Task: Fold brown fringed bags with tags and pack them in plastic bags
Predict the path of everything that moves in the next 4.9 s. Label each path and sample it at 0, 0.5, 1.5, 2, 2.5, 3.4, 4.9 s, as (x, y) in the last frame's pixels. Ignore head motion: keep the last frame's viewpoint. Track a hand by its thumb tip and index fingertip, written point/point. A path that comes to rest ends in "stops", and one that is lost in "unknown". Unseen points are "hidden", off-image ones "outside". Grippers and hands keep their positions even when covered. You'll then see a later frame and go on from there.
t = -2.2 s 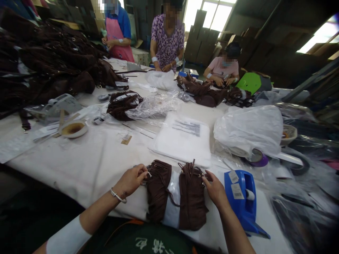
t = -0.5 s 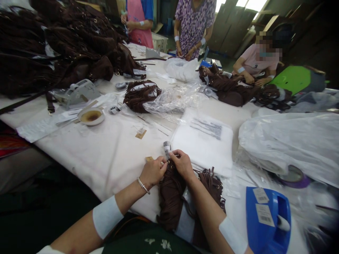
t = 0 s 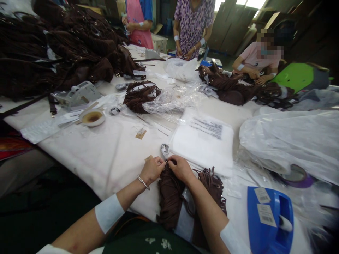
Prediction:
brown fringed bag: (186, 202) (187, 203) (181, 195) (188, 206) (187, 204) (186, 204) (185, 206)
right hand: (170, 162)/(166, 162) (169, 163)/(167, 163) (168, 157)/(167, 154) (171, 162)/(168, 162) (167, 166)/(164, 165) (165, 164)/(166, 165) (169, 163)/(169, 160)

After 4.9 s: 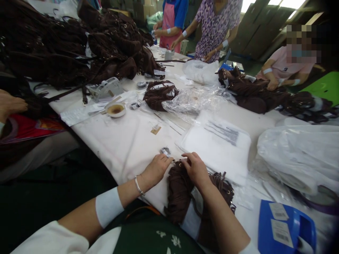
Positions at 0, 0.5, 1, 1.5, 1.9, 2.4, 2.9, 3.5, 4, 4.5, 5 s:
brown fringed bag: (194, 202) (193, 195) (194, 196) (194, 196) (192, 195) (194, 192) (199, 195) (199, 197) (200, 194) (198, 195) (201, 199)
brown paper hang tag: hidden hidden hidden hidden (168, 158) hidden hidden (162, 178) stops
left hand: (165, 165)/(175, 160) (167, 166)/(173, 158) (175, 163)/(175, 165) (171, 163)/(174, 163) (162, 162)/(163, 150) (167, 154)/(168, 157) (164, 164)/(168, 161) (178, 152)/(171, 161) (178, 154)/(174, 157) (182, 154)/(179, 151) (189, 168)/(190, 167)
right hand: (182, 159)/(182, 157) (182, 163)/(182, 168) (180, 160)/(180, 163) (182, 154)/(175, 153) (174, 157)/(176, 143) (172, 161)/(169, 155) (157, 191)/(155, 173) (184, 170)/(184, 164) (176, 181)/(172, 176) (196, 169)/(194, 161) (192, 177)/(190, 175)

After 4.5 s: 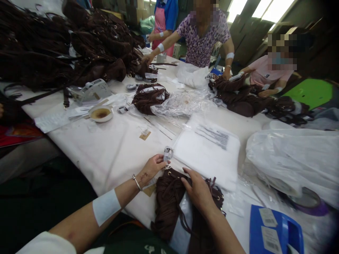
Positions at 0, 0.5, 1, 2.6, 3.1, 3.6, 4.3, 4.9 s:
brown fringed bag: (186, 210) (189, 215) (190, 208) (195, 207) (216, 193) (199, 197) (184, 223) (176, 238)
left hand: (171, 163)/(168, 159) (177, 178)/(180, 176) (182, 186)/(188, 177) (183, 181)/(181, 183) unknown
right hand: (186, 179)/(184, 170) (181, 188)/(179, 186) (185, 186)/(183, 184) (211, 193)/(214, 198) (222, 200)/(219, 185) (221, 185)/(222, 176) (186, 224)/(191, 203) (164, 227)/(169, 200)

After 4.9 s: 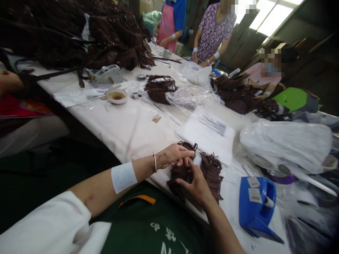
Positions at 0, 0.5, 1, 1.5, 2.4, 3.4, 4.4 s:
brown fringed bag: (196, 175) (193, 171) (194, 170) (194, 167) (197, 167) (198, 166) (197, 169)
left hand: (193, 153)/(188, 158) (169, 173)/(170, 170) (170, 171)/(170, 172) (178, 168)/(178, 168) (180, 164)/(178, 167) (187, 167)/(186, 166) (183, 168)/(180, 168)
right hand: (182, 177)/(184, 161) (202, 175)/(204, 164) (183, 172)/(183, 169) (185, 170)/(186, 167) (185, 169)/(184, 168) (200, 174)/(199, 167) (190, 174)/(191, 168)

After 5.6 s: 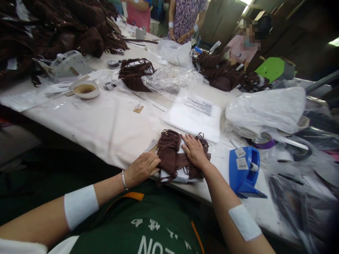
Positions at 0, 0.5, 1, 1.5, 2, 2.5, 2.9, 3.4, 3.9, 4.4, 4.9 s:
brown fringed bag: (182, 157) (183, 159) (188, 155) (192, 153) (191, 154) (196, 156) (194, 155) (193, 156) (195, 157) (195, 156) (190, 156)
left hand: (159, 168)/(160, 164) (157, 171)/(156, 174) (202, 182)/(201, 178) (199, 169)/(195, 167) (199, 164)/(195, 161) (206, 172)/(209, 171) (205, 163)/(207, 164) (199, 155)/(195, 153) (204, 161)/(204, 160) (200, 171)/(206, 167) (195, 180)/(201, 178)
right hand: (183, 146)/(182, 136) (192, 143)/(189, 136) (209, 184)/(208, 175) (227, 170)/(224, 165) (211, 169)/(208, 172) (214, 169)/(210, 171) (206, 172)/(208, 170) (211, 170)/(207, 171) (214, 169)/(207, 171) (214, 169)/(207, 168) (209, 177)/(209, 171)

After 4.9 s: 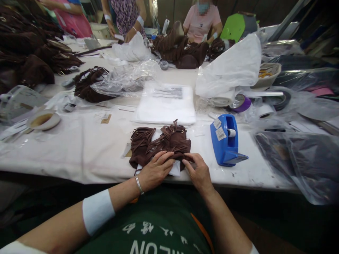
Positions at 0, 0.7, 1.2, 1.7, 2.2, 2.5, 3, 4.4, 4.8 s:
brown fringed bag: (160, 148) (161, 149) (158, 154) (152, 153) (142, 157) (153, 154) (157, 154) (157, 154) (153, 154)
left hand: (170, 170)/(177, 165) (166, 175)/(174, 172) (162, 187)/(172, 180) (127, 168)/(133, 161) (113, 155)/(119, 153) (157, 155)/(159, 141) (153, 165)/(152, 147) (153, 149)/(154, 137) (144, 142)/(144, 129)
right hand: (184, 161)/(183, 155) (186, 164)/(181, 166) (187, 150)/(182, 135) (152, 162)/(149, 145) (168, 137)/(161, 131) (161, 146)/(166, 130) (176, 149)/(184, 136) (164, 146)/(165, 132) (161, 143)/(169, 128)

